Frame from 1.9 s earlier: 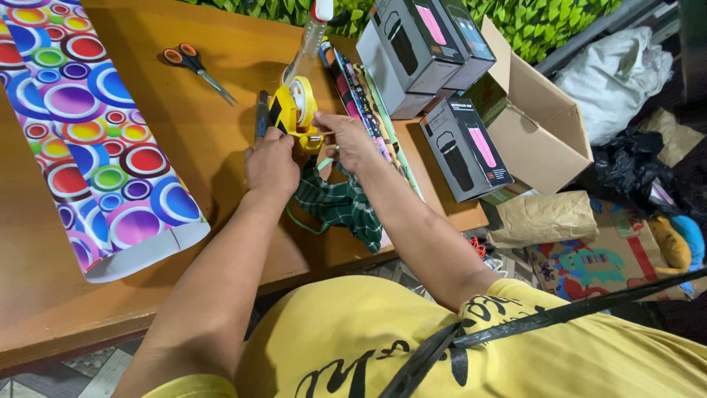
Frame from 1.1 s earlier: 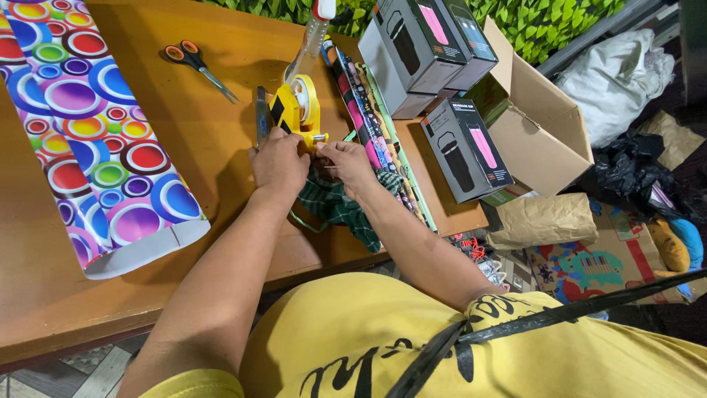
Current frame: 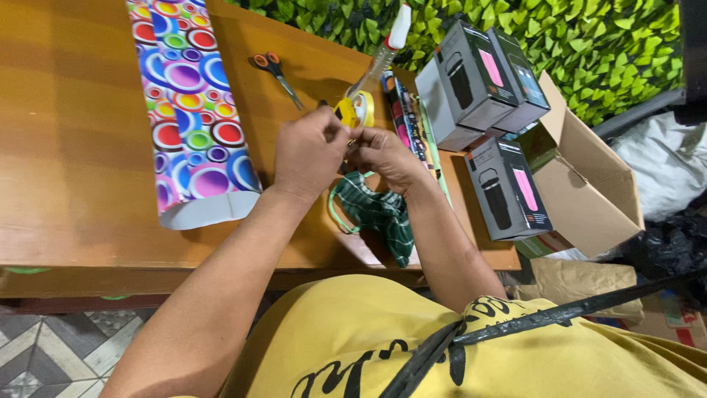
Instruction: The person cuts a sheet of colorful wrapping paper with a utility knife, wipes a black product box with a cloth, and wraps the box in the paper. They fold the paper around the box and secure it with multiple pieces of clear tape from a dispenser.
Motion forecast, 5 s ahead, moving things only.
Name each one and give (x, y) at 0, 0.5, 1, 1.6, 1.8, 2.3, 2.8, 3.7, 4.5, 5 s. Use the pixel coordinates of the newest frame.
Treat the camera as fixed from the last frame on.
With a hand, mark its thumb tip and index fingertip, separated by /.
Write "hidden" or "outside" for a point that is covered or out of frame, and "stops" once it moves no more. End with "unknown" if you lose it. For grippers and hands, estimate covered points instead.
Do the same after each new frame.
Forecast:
box wrapped in colorful circle-patterned paper: (190, 105) (190, 105) (190, 105) (190, 105) (190, 105) (190, 105) (228, 113) (225, 111) (221, 94) (181, 68)
piece of clear tape: (350, 135) (262, 79) (239, 47) (212, 61) (186, 65) (205, 93) (230, 100) (222, 101) hidden hidden
left hand: (345, 128)/(338, 131) (243, 62)/(242, 79) (217, 34)/(218, 48) (176, 47)/(183, 74) (145, 60)/(153, 63) (177, 97)/(177, 92) (215, 95)/(195, 93) (206, 101)/(188, 95) (201, 107)/(183, 68) (165, 140)/(188, 100)
right hand: (347, 153)/(339, 138) (277, 85)/(272, 87) (282, 51)/(248, 59) (248, 73)/(249, 73) (224, 69)/(226, 69) (228, 88)/(232, 91) (245, 102)/(251, 106) (229, 102)/(262, 64) (251, 70)/(272, 54) (271, 95)/(271, 76)

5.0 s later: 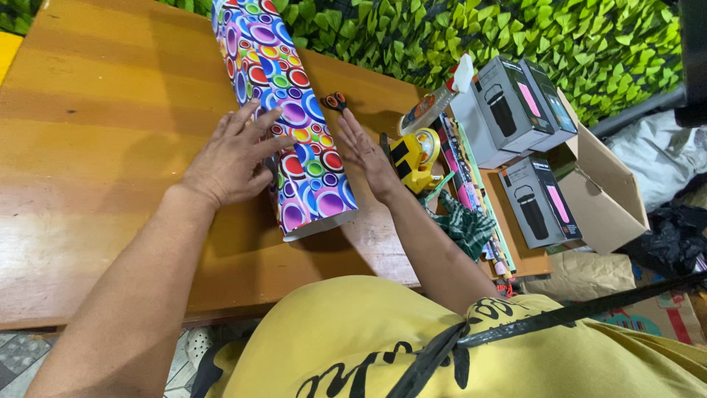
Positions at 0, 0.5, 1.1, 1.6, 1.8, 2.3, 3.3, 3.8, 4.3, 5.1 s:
box wrapped in colorful circle-patterned paper: (284, 111) (342, 82) (358, 69) (353, 69) (342, 66) (332, 62) (319, 57) (319, 58) (312, 74) (302, 88)
left hand: (267, 173)/(290, 138) (337, 162)/(358, 110) (355, 152)/(366, 113) (351, 153)/(364, 109) (346, 151)/(360, 111) (344, 152)/(353, 113) (346, 159)/(356, 118) (344, 159)/(357, 118) (351, 194)/(348, 169) (333, 207)/(320, 170)
right hand: (362, 133)/(349, 111) (366, 199)/(385, 183) (383, 175)/(386, 169) (376, 164)/(384, 155) (364, 167)/(382, 152) (353, 151)/(369, 149) (340, 184)/(349, 161) (343, 189)/(347, 158) (355, 189)/(349, 158) (337, 193)/(339, 171)

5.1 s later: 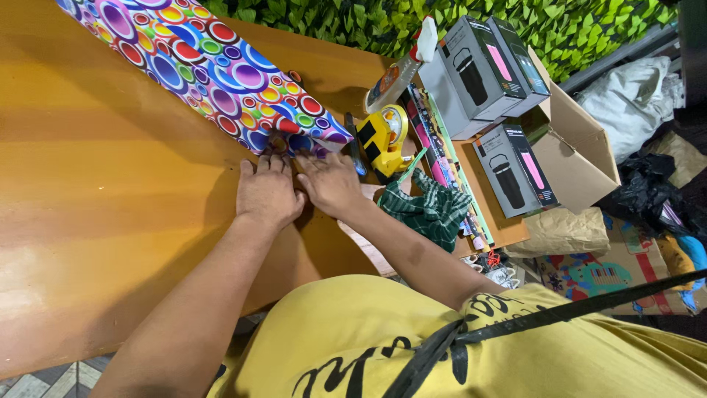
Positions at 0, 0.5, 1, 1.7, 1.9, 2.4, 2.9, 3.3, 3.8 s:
box wrapped in colorful circle-patterned paper: (210, 71) (200, 70) (196, 72) (200, 58) (197, 58) (195, 66) (253, 83) (254, 96) (249, 106)
left hand: (300, 195)/(283, 157) (292, 192)/(274, 164) (287, 192)/(271, 161) (275, 122)/(282, 101) (279, 122)/(282, 105) (278, 96)/(275, 39) (289, 104)/(277, 75) (188, 120)/(184, 102) (214, 182)/(214, 159)
right hand: (303, 180)/(303, 156) (298, 183)/(296, 155) (310, 182)/(309, 163) (303, 129)/(292, 98) (309, 123)/(295, 99) (311, 112)/(308, 101) (290, 160)/(287, 163) (302, 195)/(292, 181) (272, 224)/(243, 192)

